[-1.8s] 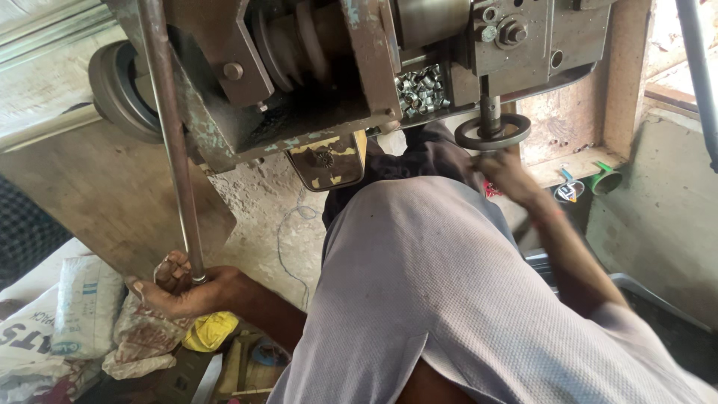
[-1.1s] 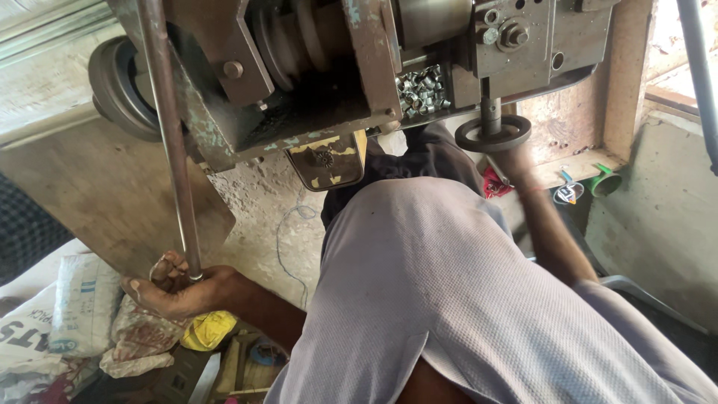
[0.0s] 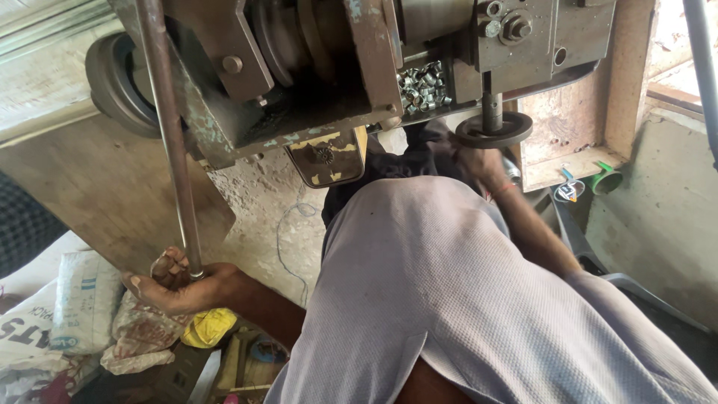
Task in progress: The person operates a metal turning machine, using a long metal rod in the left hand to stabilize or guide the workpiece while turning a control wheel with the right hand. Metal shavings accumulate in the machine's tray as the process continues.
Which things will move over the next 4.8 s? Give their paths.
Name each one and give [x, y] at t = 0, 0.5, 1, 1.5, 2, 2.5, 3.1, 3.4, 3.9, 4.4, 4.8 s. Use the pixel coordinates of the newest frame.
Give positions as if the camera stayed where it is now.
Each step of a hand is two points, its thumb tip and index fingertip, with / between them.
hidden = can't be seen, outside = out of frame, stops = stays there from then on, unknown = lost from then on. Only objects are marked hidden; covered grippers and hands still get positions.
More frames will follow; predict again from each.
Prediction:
left hand: [147, 281]/[128, 270] [148, 289]/[136, 267] [145, 281]/[138, 272] [160, 273]/[133, 277] [165, 273]/[138, 278] [153, 281]/[134, 270] [144, 291]/[133, 268] [144, 294]/[131, 270] [149, 292]/[131, 270] [169, 263]/[137, 279] [149, 292]/[138, 269]
right hand: [470, 139]/[471, 142] [469, 141]/[470, 143] [501, 136]/[497, 126] [549, 122]/[512, 128] [502, 133]/[488, 145] [478, 159]/[471, 162] [495, 141]/[491, 131] [480, 139]/[474, 145] [555, 118]/[513, 133] [502, 134]/[497, 134] [472, 139]/[470, 134]

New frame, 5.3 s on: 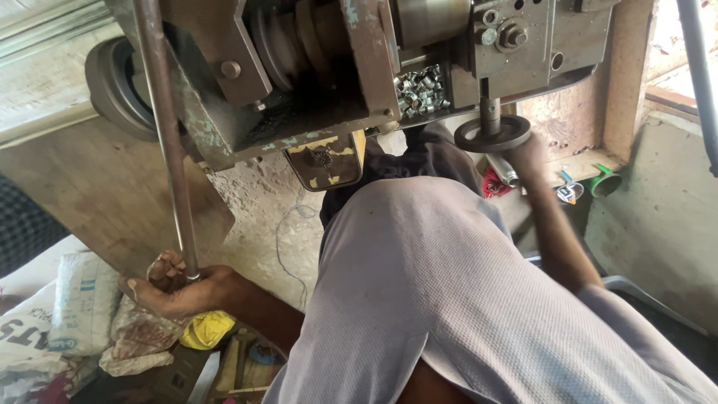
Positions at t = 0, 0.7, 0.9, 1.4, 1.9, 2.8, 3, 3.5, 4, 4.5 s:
left hand: [143, 283]/[139, 273] [139, 288]/[130, 270] [143, 289]/[133, 268] [162, 272]/[136, 279] [160, 272]/[132, 284] [160, 274]/[136, 277] [168, 267]/[141, 281] [153, 286]/[137, 274] [144, 292]/[134, 274] [138, 289]/[150, 266]
right hand: [494, 141]/[494, 133] [553, 119]/[511, 132] [518, 132]/[497, 142] [490, 152]/[480, 156] [471, 156]/[474, 158] [552, 118]/[509, 137] [536, 128]/[504, 141] [499, 148]/[493, 151] [468, 150]/[470, 149] [486, 139]/[476, 149]

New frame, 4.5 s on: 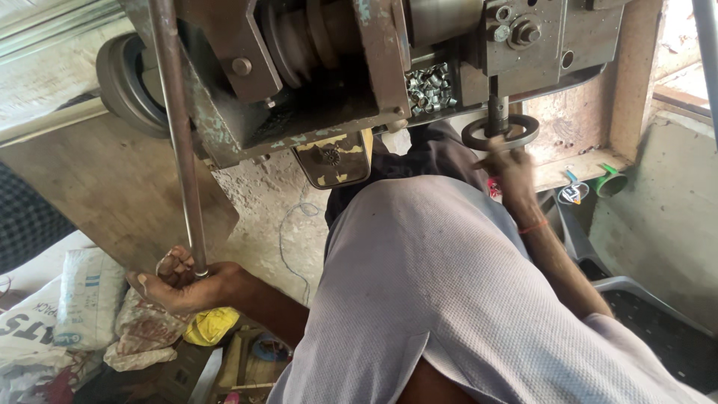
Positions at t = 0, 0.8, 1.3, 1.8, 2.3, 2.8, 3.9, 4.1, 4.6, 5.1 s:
left hand: [145, 285]/[156, 263] [169, 271]/[142, 277] [170, 276]/[140, 275] [178, 267]/[143, 276] [154, 276]/[138, 268] [152, 286]/[151, 264] [150, 289]/[139, 271] [175, 265]/[146, 278] [149, 289]/[140, 265] [173, 270]/[143, 282]
right hand: [492, 139]/[481, 149] [459, 147]/[465, 147] [474, 152]/[475, 150] [504, 145]/[496, 134] [553, 128]/[517, 129] [489, 138]/[482, 153] [504, 144]/[495, 137] [477, 145]/[474, 145] [562, 118]/[517, 132] [477, 148]/[487, 153]

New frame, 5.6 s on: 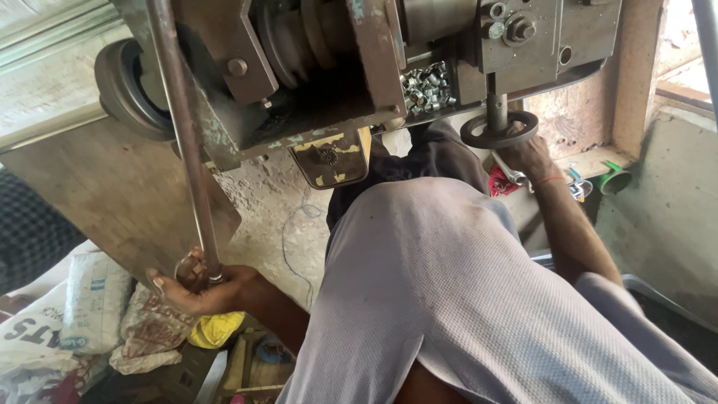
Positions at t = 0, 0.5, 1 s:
left hand: [177, 275]/[150, 274] [163, 266]/[137, 272] [153, 282]/[135, 267]
right hand: [487, 134]/[483, 128] [504, 131]/[502, 124] [560, 119]/[516, 126]

